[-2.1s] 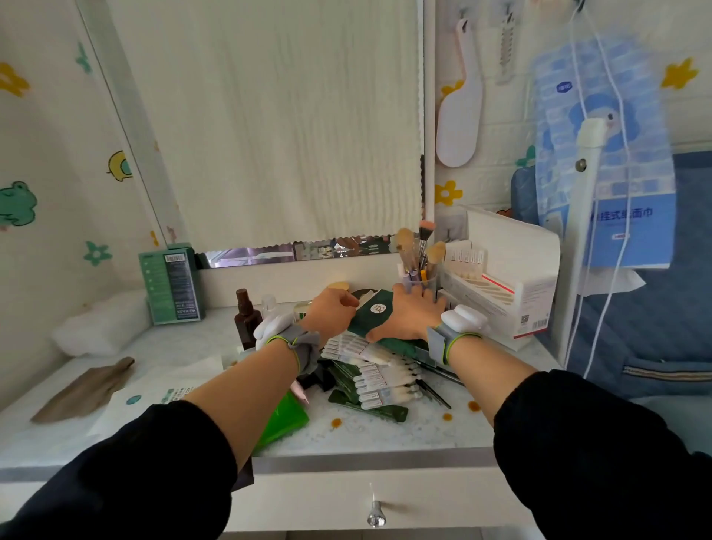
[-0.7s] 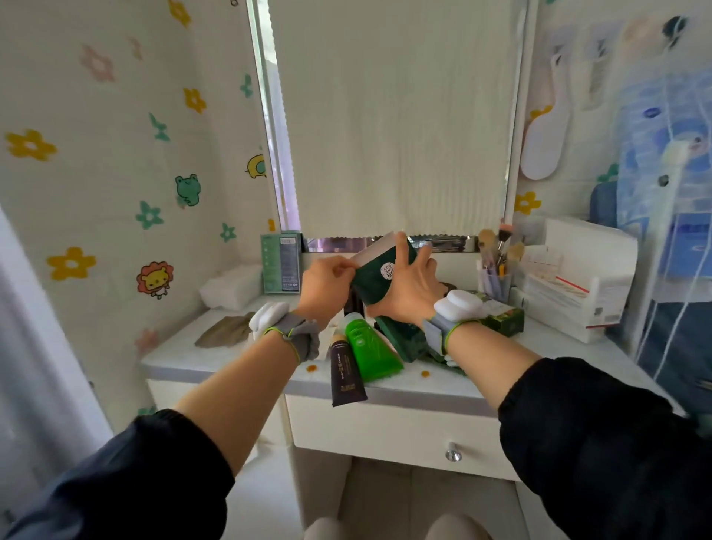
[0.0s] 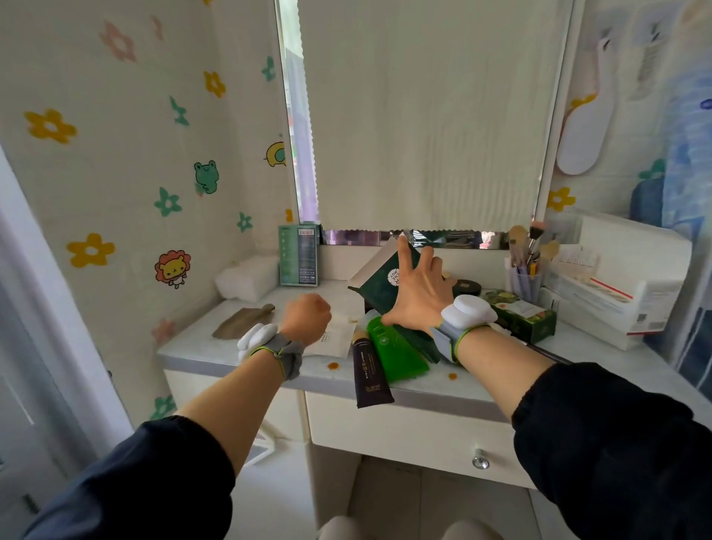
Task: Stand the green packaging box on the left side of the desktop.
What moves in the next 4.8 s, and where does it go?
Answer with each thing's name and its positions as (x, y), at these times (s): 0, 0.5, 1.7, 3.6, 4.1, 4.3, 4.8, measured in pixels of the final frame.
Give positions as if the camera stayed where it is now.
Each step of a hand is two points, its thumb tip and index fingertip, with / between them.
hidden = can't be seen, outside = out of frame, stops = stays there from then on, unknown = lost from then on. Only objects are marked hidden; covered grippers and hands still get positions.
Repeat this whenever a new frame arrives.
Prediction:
white face mask packets: (330, 337) (330, 337) (329, 327) (359, 234) (349, 234) (345, 234) (335, 235)
left hand: (325, 314)/(329, 310) (317, 358)/(327, 324) (306, 333)/(318, 323) (345, 248)/(346, 243) unknown

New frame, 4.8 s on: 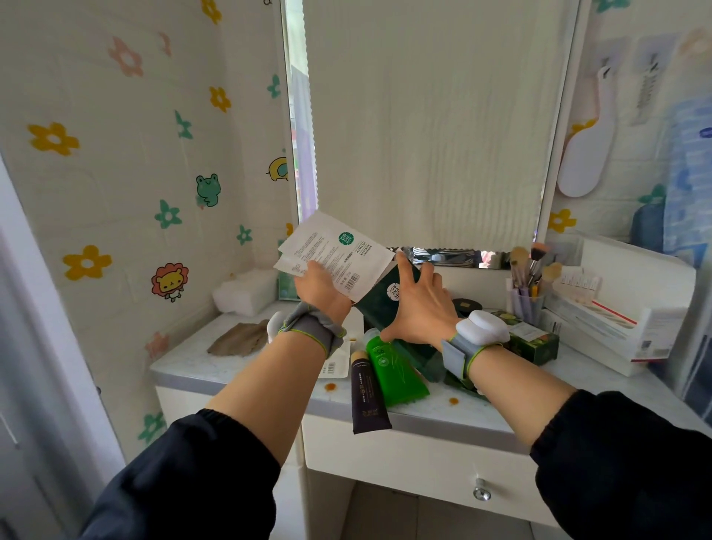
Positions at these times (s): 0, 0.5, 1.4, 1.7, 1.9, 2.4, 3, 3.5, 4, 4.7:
dark green packaging box: (397, 312) (395, 314) (371, 305) (371, 306) (373, 306) (372, 304) (378, 303) (385, 309) (384, 314) (378, 313)
white face mask packets: (336, 254) (355, 254) hidden hidden hidden hidden hidden hidden hidden hidden
white face mask packets: (335, 361) (335, 361) (335, 361) (320, 353) (322, 353) (322, 351) (322, 342) (300, 276) (328, 244) (330, 231)
left hand: (317, 265)/(319, 263) (340, 236)/(333, 245) (296, 381)/(314, 345) (295, 373)/(312, 342) (297, 365)/(315, 343) (293, 368)/(322, 344) (305, 350)/(315, 342) (289, 271)/(289, 268) (306, 244)/(305, 239) (322, 225)/(322, 230)
right hand: (380, 338)/(400, 250) (377, 334)/(398, 249) (356, 333)/(376, 251) (353, 336)/(375, 253) (358, 333)/(379, 252) (356, 332)/(378, 251) (362, 330)/(384, 250) (368, 331)/(387, 258) (370, 333)/(387, 267) (355, 336)/(378, 252)

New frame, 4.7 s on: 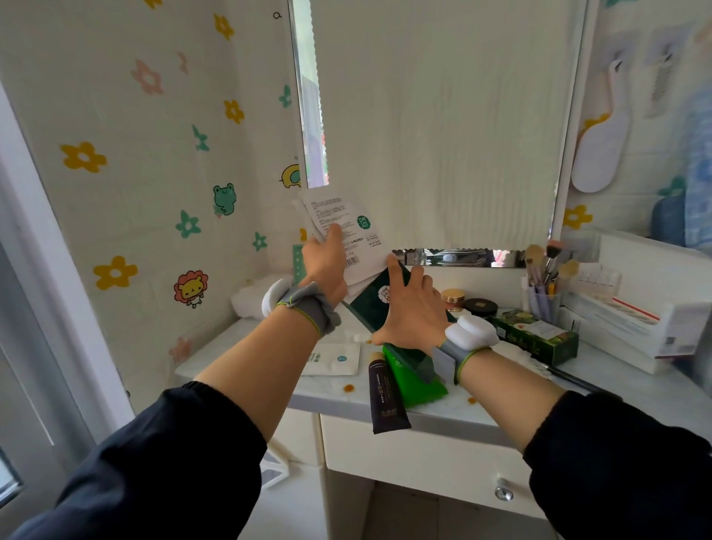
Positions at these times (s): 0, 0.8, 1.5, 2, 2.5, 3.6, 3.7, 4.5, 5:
dark green packaging box: (394, 314) (392, 317) (398, 310) (382, 309) (378, 313) (398, 322) (397, 322) (397, 325) (406, 323)
white face mask packets: (327, 360) (327, 360) (327, 360) (327, 360) (331, 349) (343, 246) (343, 245) (355, 250) (371, 259)
left hand: (337, 229)/(337, 235) (330, 240)/(329, 242) (324, 273)/(341, 284) (306, 377)/(329, 342) (320, 365)/(322, 347) (326, 235)/(321, 232) (324, 233)/(320, 232) (332, 240)/(334, 242) (345, 253)/(331, 241)
right hand: (372, 337)/(392, 254) (366, 337)/(387, 252) (373, 326)/(407, 245) (363, 326)/(390, 246) (358, 331)/(386, 252) (377, 342)/(400, 261) (375, 342)/(399, 261) (368, 343)/(395, 261) (381, 338)/(412, 260)

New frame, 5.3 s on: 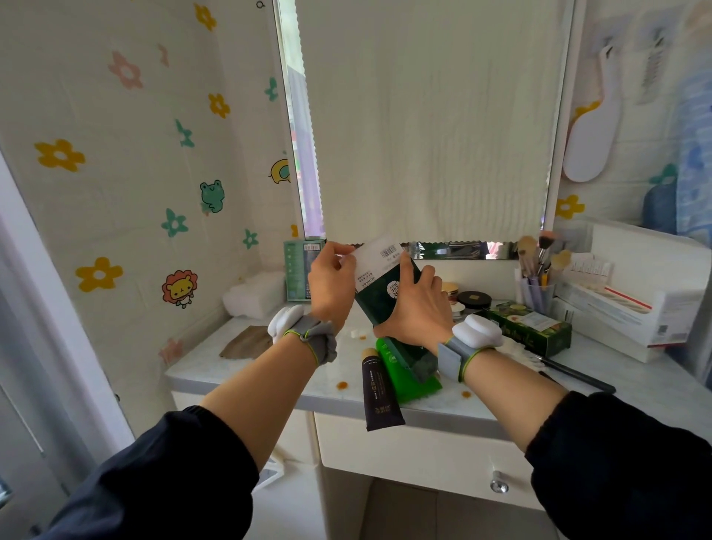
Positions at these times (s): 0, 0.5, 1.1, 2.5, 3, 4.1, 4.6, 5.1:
dark green packaging box: (398, 315) (402, 311) (336, 301) (317, 316) (316, 317) (316, 313) (302, 276) (299, 273)
left hand: (346, 256)/(352, 251) (367, 272)/(378, 271) (309, 268)/(303, 250) (285, 275)/(289, 275) (286, 278)/(290, 279) (287, 320)/(287, 305) (273, 288)/(274, 266) (278, 280)/(279, 263)
right hand: (372, 332)/(405, 251) (375, 323)/(415, 245) (307, 306)/(357, 244) (334, 306)/(342, 269) (332, 307)/(333, 269) (327, 330)/(340, 300) (312, 298)/(319, 270) (303, 288)/(315, 266)

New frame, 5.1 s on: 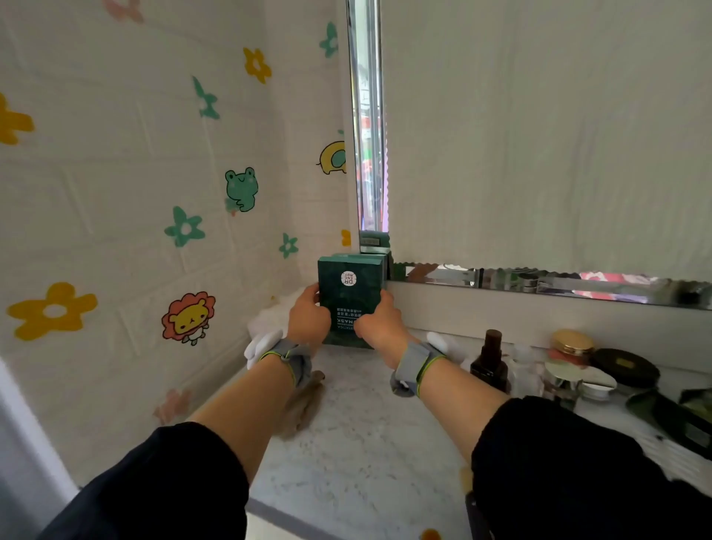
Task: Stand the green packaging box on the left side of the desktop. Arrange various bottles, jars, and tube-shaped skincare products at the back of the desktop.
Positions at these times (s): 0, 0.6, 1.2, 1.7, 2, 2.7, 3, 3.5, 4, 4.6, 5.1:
brown cloth: (300, 405) (300, 405) (300, 405) (281, 401) (292, 410) (384, 500) outside (371, 455) (409, 484) (416, 418) (381, 424)
left hand: (321, 311)/(323, 285) (323, 313)/(329, 286) (312, 324)/(322, 316) (326, 401)/(318, 375) (333, 418)/(326, 388) (402, 498)/(407, 457) (425, 506)/(447, 487) (404, 470)/(385, 428) (434, 503)/(422, 449) (436, 429)/(430, 392) (408, 432)/(400, 395)
right hand: (357, 327)/(373, 293) (356, 323)/(372, 299) (352, 337)/(365, 324) (365, 400)/(376, 402) (370, 420)/(373, 418) (452, 494)/(446, 458) (463, 523)/(453, 475) (460, 519)/(453, 466) (454, 514)/(476, 423) (454, 513)/(479, 416) (453, 512)/(484, 415)

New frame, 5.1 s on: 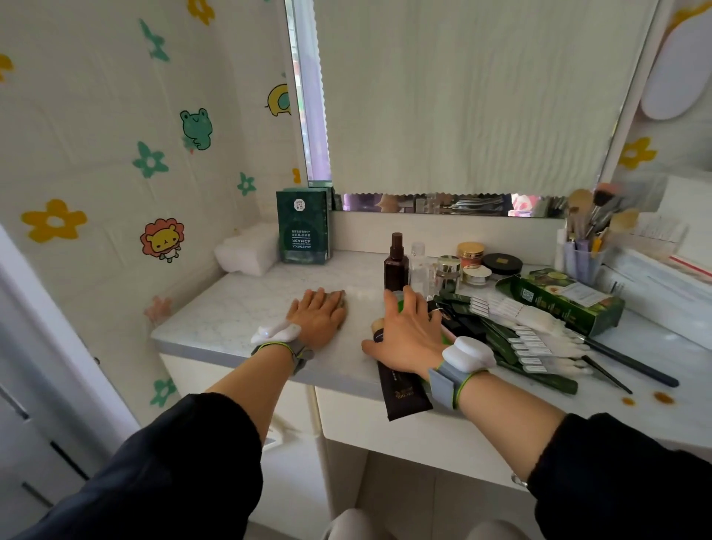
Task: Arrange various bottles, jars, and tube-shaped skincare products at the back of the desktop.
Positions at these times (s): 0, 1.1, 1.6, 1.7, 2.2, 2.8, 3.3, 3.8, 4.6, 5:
brown cloth: (322, 305) (346, 279) (353, 261) (360, 260) (361, 263) (363, 301) stops
brown spray bottle: (396, 265) (394, 271) (394, 260) (393, 260) (392, 265) (392, 267) (394, 267) (392, 259) (370, 249) (344, 237)
small clear bottle: (418, 271) (418, 271) (418, 271) (418, 271) (418, 271) (418, 271) (418, 271) (418, 271) (409, 268) (378, 237)
left hand: (341, 310)/(338, 290) (362, 281)/(355, 265) (371, 262)/(362, 249) (373, 263)/(368, 247) (376, 266)/(372, 250) (376, 269)/(381, 288) (403, 276)/(399, 269) (399, 268)/(396, 260) (380, 257)/(371, 249) (351, 243)/(342, 239)
right hand: (361, 341)/(387, 287) (380, 234)/(402, 244) (383, 213)/(396, 230) (382, 215)/(397, 232) (386, 221)/(400, 239) (389, 218)/(404, 240) (390, 221)/(406, 240) (403, 230)/(420, 255) (398, 277)/(408, 250) (366, 245)/(381, 223)

